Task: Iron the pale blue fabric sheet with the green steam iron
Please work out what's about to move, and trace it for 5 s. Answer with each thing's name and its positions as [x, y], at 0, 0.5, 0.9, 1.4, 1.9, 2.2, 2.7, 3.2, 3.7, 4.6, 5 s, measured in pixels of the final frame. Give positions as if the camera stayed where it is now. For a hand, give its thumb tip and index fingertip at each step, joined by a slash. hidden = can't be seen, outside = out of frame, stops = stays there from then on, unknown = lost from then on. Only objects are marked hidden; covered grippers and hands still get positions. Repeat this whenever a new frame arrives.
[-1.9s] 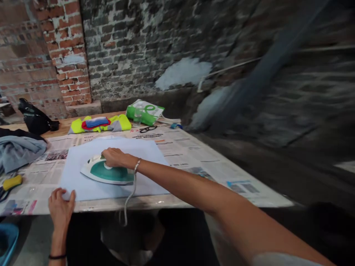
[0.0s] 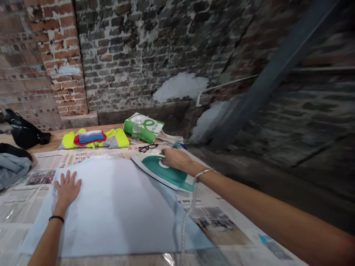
green and white steam iron: [165, 171] [193, 206] [155, 213] [136, 171] [181, 206] [180, 213] [166, 189] [143, 177] [139, 213] [117, 219] [96, 206]
left hand: [78, 181]/[74, 173] [92, 199]/[91, 187] outside/[143, 252] outside/[140, 245] outside/[140, 245] outside/[140, 246] outside/[138, 243] [132, 260]/[137, 244] [138, 263]/[137, 247] outside/[99, 247] [91, 263]/[95, 244]
right hand: [164, 160]/[162, 156] [193, 192]/[186, 186] [154, 199]/[147, 194] [136, 161]/[134, 155] [180, 194]/[172, 185] [181, 198]/[173, 190] [166, 177]/[161, 170] [145, 164]/[143, 160] [137, 201]/[133, 194] [117, 205]/[113, 199] [95, 189]/[93, 186]

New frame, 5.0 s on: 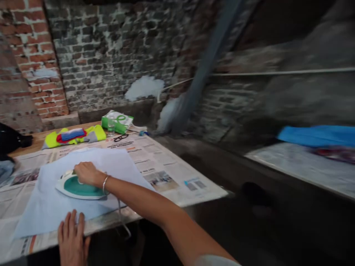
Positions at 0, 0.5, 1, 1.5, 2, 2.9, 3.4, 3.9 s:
green and white steam iron: [82, 186] [126, 192] [149, 177] [142, 164] [110, 165] [135, 157] [146, 165] [136, 186]
right hand: [80, 173]/[78, 172] [127, 180]/[123, 175] [151, 165]/[148, 161] [142, 154]/[139, 150] [111, 155]/[109, 152] [135, 147]/[135, 144] [148, 156]/[145, 151] [137, 176]/[132, 171]

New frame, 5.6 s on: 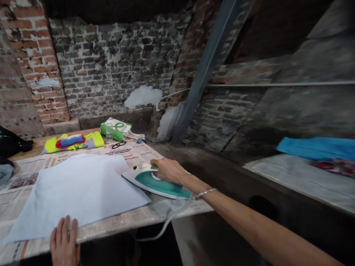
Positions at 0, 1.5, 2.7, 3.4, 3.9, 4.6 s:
green and white steam iron: [158, 182] [117, 169] [135, 185] [128, 177] [124, 176] [117, 170]
left hand: [73, 238]/[76, 218] [76, 229]/[80, 212] [72, 233]/[77, 215] [75, 237]/[77, 215] [76, 239]/[77, 217] [129, 237]/[123, 210]
right hand: [157, 171]/[152, 166] [118, 156]/[116, 157] [136, 178]/[133, 174] [129, 165]/[127, 162] [124, 166]/[122, 160] [117, 159]/[116, 157]

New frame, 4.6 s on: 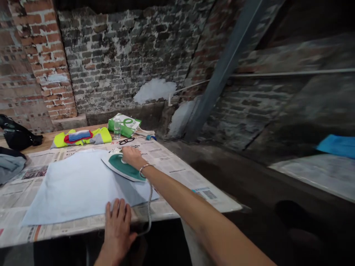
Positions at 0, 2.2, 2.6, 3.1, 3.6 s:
green and white steam iron: [124, 166] [167, 178] [119, 188] [118, 174] [142, 170]
left hand: [135, 231]/[130, 205] [133, 241]/[119, 209] [113, 236]/[104, 214] [108, 232]/[104, 213] [106, 229]/[102, 212]
right hand: [125, 155]/[124, 153] [148, 161]/[161, 165] [105, 175]/[112, 176] [109, 160]/[115, 162] [135, 153]/[139, 163]

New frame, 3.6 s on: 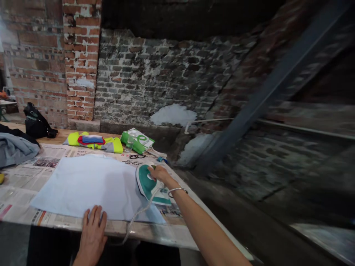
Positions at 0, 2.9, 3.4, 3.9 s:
green and white steam iron: [152, 185] [124, 183] [161, 198] [160, 188]
left hand: [105, 231]/[106, 213] [102, 216]/[112, 204] [103, 226]/[107, 210] [104, 230]/[107, 215]
right hand: [148, 167]/[150, 177] [113, 165]/[123, 175] [151, 176]/[156, 185] [152, 166]/[157, 175]

